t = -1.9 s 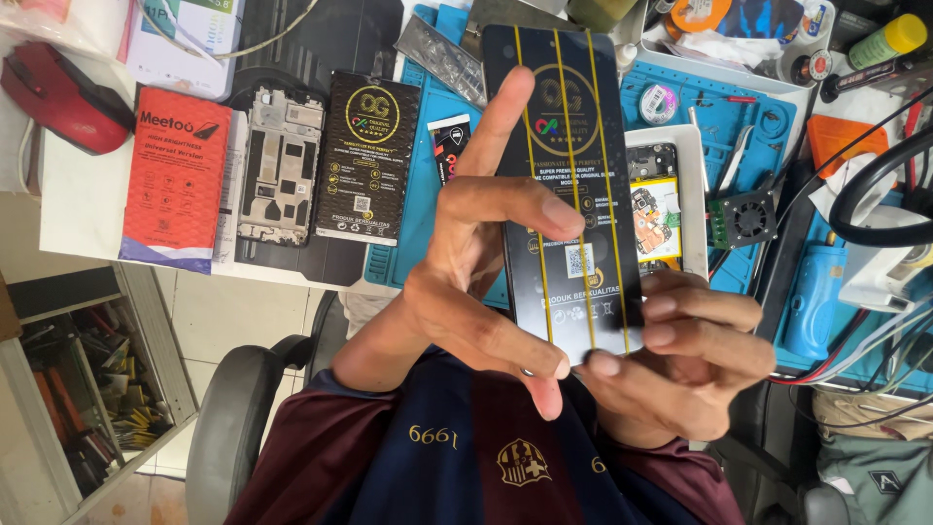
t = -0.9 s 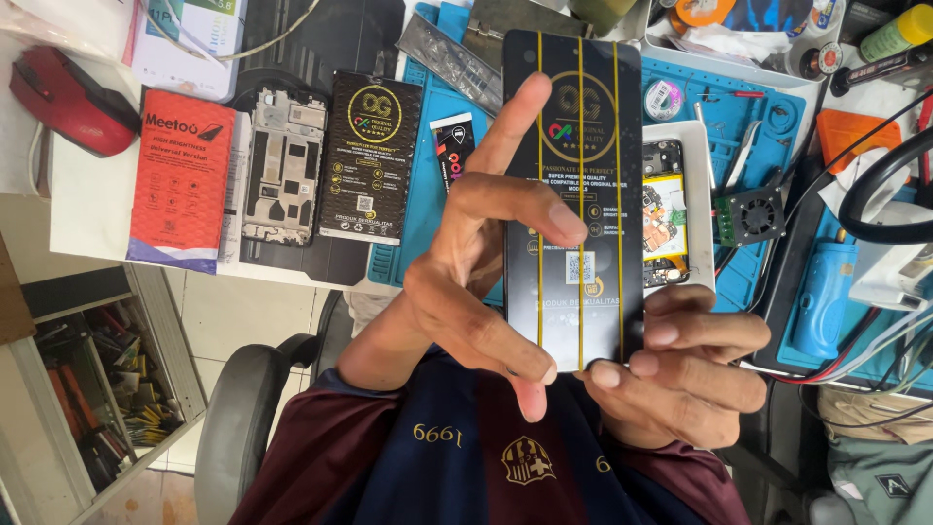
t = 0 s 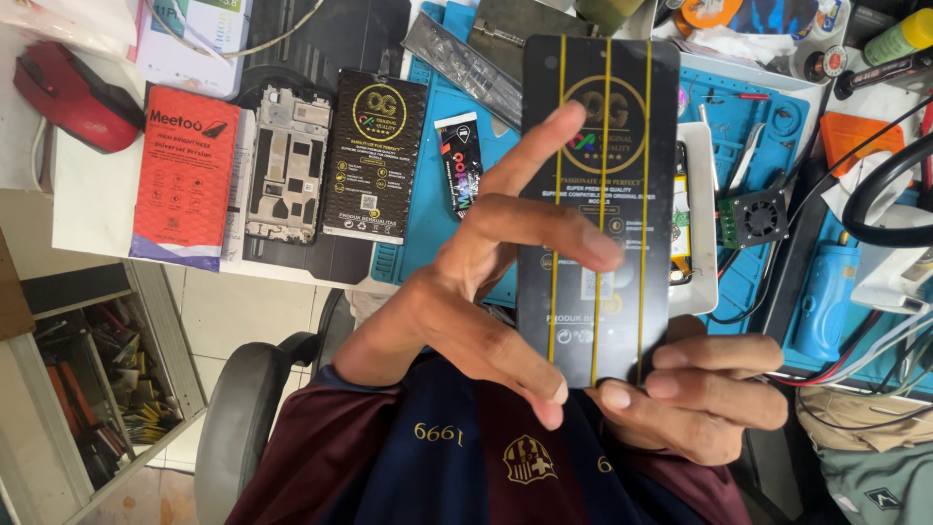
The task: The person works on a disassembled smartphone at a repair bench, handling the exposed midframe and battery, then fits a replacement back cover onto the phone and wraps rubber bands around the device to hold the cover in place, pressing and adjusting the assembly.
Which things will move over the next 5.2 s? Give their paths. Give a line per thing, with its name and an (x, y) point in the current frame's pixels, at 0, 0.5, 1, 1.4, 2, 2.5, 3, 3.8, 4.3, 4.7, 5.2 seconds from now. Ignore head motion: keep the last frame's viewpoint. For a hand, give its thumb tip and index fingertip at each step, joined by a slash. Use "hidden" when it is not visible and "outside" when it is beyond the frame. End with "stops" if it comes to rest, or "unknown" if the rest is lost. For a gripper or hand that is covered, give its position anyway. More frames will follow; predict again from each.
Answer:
phone screen panel with black and gold printed film and white back: (598, 211) (623, 214) (610, 219) (606, 217) (561, 216) (416, 207) (475, 227) (462, 238) (462, 180) (444, 163) (392, 178)
yellow rubber band: hidden hidden hidden hidden hidden hidden (576, 181) (626, 208) (584, 213) (554, 217) (512, 189)
left hand: (546, 439)/(551, 391) (586, 404)/(580, 366) (585, 402)/(584, 404) (590, 397)/(580, 409) (430, 178)/(577, 139) (368, 192)/(446, 159) (504, 277)/(418, 146) (436, 229)/(472, 202) (371, 197)/(443, 131) (418, 227)/(451, 123) (427, 247)/(394, 116)
right hand: (581, 380)/(611, 400) (606, 357)/(638, 391) (615, 376)/(738, 386) (631, 352)/(699, 374) (534, 361)/(558, 379) (518, 286)/(541, 267) (585, 195)/(597, 192) (599, 203)/(600, 185) (550, 188)/(549, 185) (567, 216)/(568, 209) (535, 204)/(532, 184)

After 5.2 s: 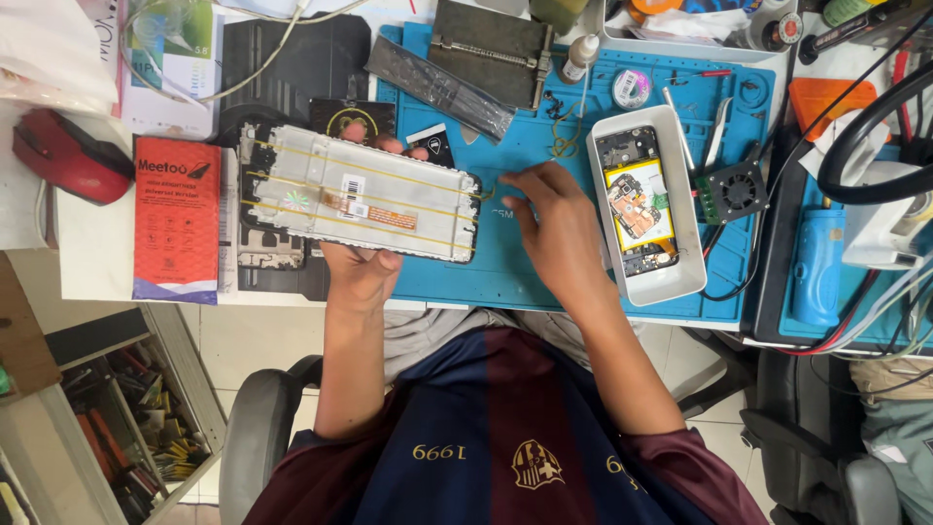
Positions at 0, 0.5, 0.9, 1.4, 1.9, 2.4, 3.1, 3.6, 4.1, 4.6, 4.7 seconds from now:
phone screen panel with black and gold printed film and white back: (360, 194) (417, 241) (479, 257) (485, 260) (485, 289) (518, 312) (586, 296) (509, 256) (569, 299) (546, 281) (548, 277)
yellow rubber band: (485, 191) (501, 208) (526, 216) (553, 202) (601, 241) (612, 280) (578, 317) (610, 282) (681, 301) (581, 277) (579, 284)
left hand: (398, 256)/(358, 135) (414, 313)/(443, 179) (468, 337)/(503, 199) (465, 332)/(514, 204) (510, 342)/(498, 253) (488, 236)/(555, 232) (581, 310)/(563, 315) (443, 205)/(573, 214) (514, 317)/(603, 275) (567, 303)/(559, 307) (568, 303)/(551, 314)
right hand: (510, 203)/(504, 184) (505, 195)/(508, 191) (532, 205)/(538, 188) (589, 199)/(592, 153) (588, 250)/(641, 145) (594, 287)/(657, 182) (585, 349)/(617, 172) (718, 302)/(818, 176) (689, 355)/(789, 137) (582, 272)/(565, 258) (589, 270)/(567, 260)

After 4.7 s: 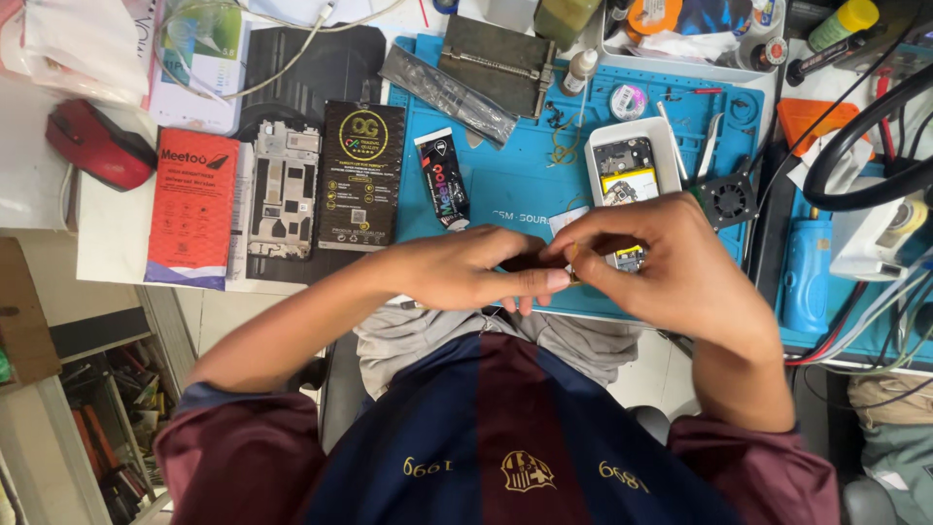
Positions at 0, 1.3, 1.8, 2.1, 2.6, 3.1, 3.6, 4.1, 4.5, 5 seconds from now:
phone screen panel with black and gold printed film and white back: (542, 262) (487, 286) (481, 296) (480, 294) (482, 298) (457, 278) (435, 227) (463, 192) (484, 217) (531, 238)
yellow rubber band: (571, 268) (566, 276) (558, 291) (559, 291) (559, 296) (526, 262) (471, 184) (489, 136) (536, 176) (545, 168)
yellow rubber band: hidden hidden hidden hidden hidden hidden hidden hidden (613, 106) (524, 239)
left hand: (561, 285)/(545, 302) (536, 233)/(528, 321) (541, 256)/(504, 335) (537, 248)/(506, 339) (542, 253)/(504, 342) (501, 226)/(508, 307) (424, 154)/(502, 219) (434, 136)/(513, 167) (473, 176)/(520, 226) (526, 235)/(513, 271)
right hand: (581, 254)/(561, 245) (568, 318)/(577, 230) (581, 322)/(563, 251) (575, 338)/(577, 250) (584, 342)/(561, 245) (611, 263)/(622, 199) (581, 200)/(583, 199) (576, 203)/(574, 184) (643, 99)/(651, 63) (537, 277)/(531, 107)

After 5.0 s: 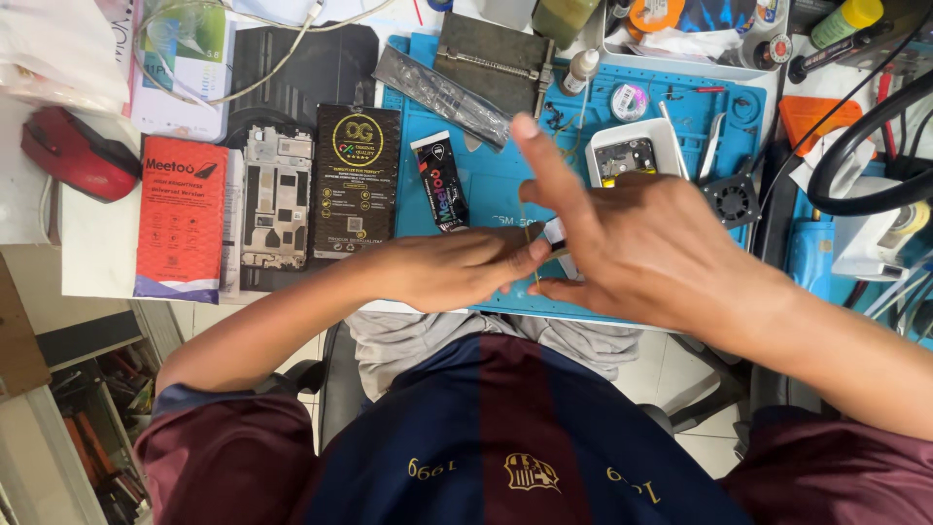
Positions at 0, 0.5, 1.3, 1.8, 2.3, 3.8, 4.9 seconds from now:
phone screen panel with black and gold printed film and white back: (536, 251) (512, 223) (556, 261) (544, 237) (507, 264) (528, 264) (542, 279)
yellow rubber band: (553, 183) (570, 177) hidden hidden hidden (640, 279) (643, 309)
yellow rubber band: (534, 260) (615, 179) (643, 233) (566, 240) (556, 261) (581, 284) (580, 297)
left hand: (533, 250)/(518, 282) (447, 209)/(540, 196) (509, 292)/(554, 185) (538, 266)/(522, 252) (539, 243)/(518, 285) (552, 336)/(617, 220) (546, 341)/(587, 237)
right hand: (545, 294)/(542, 127) (607, 229)/(685, 68) (624, 284)/(742, 127) (567, 225)/(555, 218) (603, 254)/(573, 229) (604, 346)/(690, 218) (598, 373)/(706, 249)

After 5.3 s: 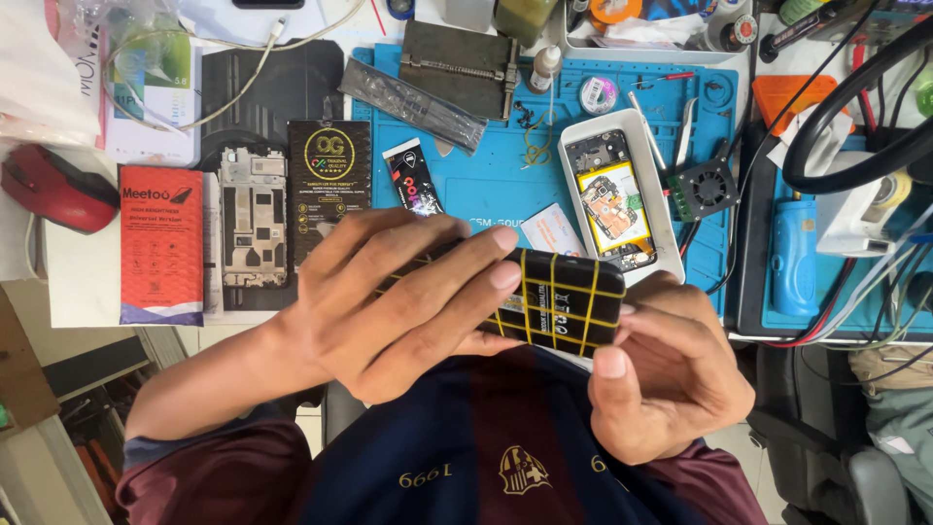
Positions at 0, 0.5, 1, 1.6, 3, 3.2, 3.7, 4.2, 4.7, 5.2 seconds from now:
phone screen panel with black and gold printed film and white back: (493, 292) (494, 297) (495, 302) (489, 292) (494, 286) (494, 286) (480, 274) (487, 271) (486, 232) (467, 221)
yellow rubber band: (589, 308) (587, 312) (589, 324) (591, 323) (570, 296) (570, 296) (534, 268) (543, 272) (570, 202) (565, 200)
yellow rubber band: (525, 296) (523, 300) (526, 311) (526, 309) (514, 290) (513, 290) (487, 269) (491, 271) (523, 221) (516, 212)
left hand: (515, 324)/(506, 262) (511, 333)/(502, 268) (509, 338)/(505, 280) (507, 328)/(508, 299) (508, 316)/(477, 259) (510, 318)/(477, 260) (516, 322)/(444, 226) (528, 311)/(446, 233) (525, 271)/(465, 186) (504, 278)/(482, 161)
right hand: (611, 344)/(636, 306) (610, 344)/(628, 320) (617, 356)/(650, 297) (608, 333)/(631, 315) (588, 332)/(603, 300) (587, 328)/(600, 301) (572, 337)/(596, 291) (589, 321)/(643, 266) (600, 247)/(616, 213) (576, 252)/(597, 208)

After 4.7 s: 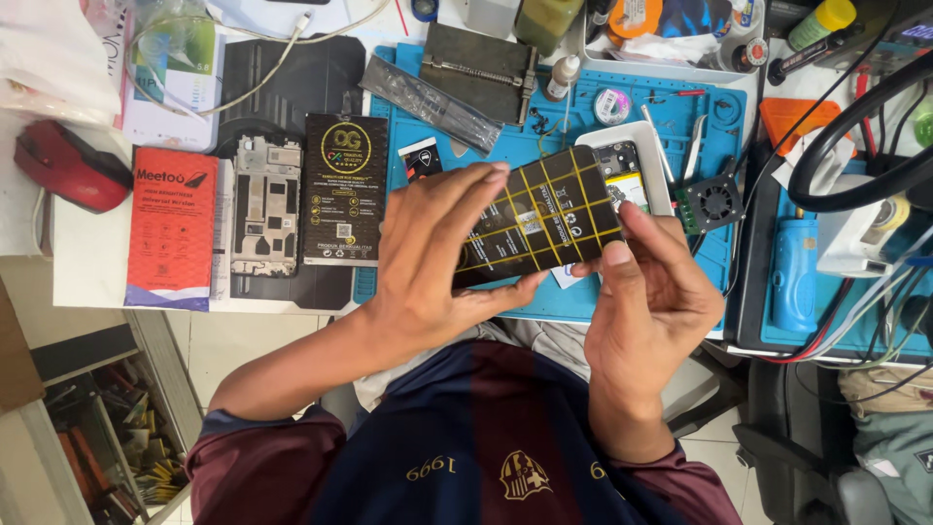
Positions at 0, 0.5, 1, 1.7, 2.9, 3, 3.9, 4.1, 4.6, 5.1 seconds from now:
phone screen panel with black and gold printed film and white back: (503, 226) (484, 215) (486, 231) (494, 222) (420, 201) (428, 210) (475, 234) (476, 232) (482, 238) (474, 231)
yellow rubber band: (586, 201) (580, 200) (576, 246) (581, 239) (444, 140) (450, 146) (495, 176) (497, 173) (504, 186) (488, 170)
yellow rubber band: (539, 217) (532, 209) (517, 243) (521, 237) (432, 178) (439, 183) (484, 210) (486, 206) (491, 216) (481, 202)
yellow rubber band: hidden hidden hidden hidden (536, 162) (537, 157) (578, 173) (587, 197) (579, 191) (602, 276)
left hand: (538, 267)/(490, 178) (516, 272)/(506, 156) (506, 293)/(540, 169) (514, 289)/(554, 160) (373, 151)/(461, 158) (381, 159)/(469, 162) (428, 183)/(520, 196) (418, 176)/(515, 193) (443, 202)/(525, 199) (442, 195)/(513, 199)
right hand: (611, 247)/(627, 215) (586, 252)/(609, 210) (538, 296)/(556, 185) (537, 275)/(572, 177) (538, 166)/(542, 164) (542, 159)/(541, 155) (593, 167)/(609, 132) (608, 163)/(609, 148) (601, 194)/(601, 186) (624, 242)/(618, 212)

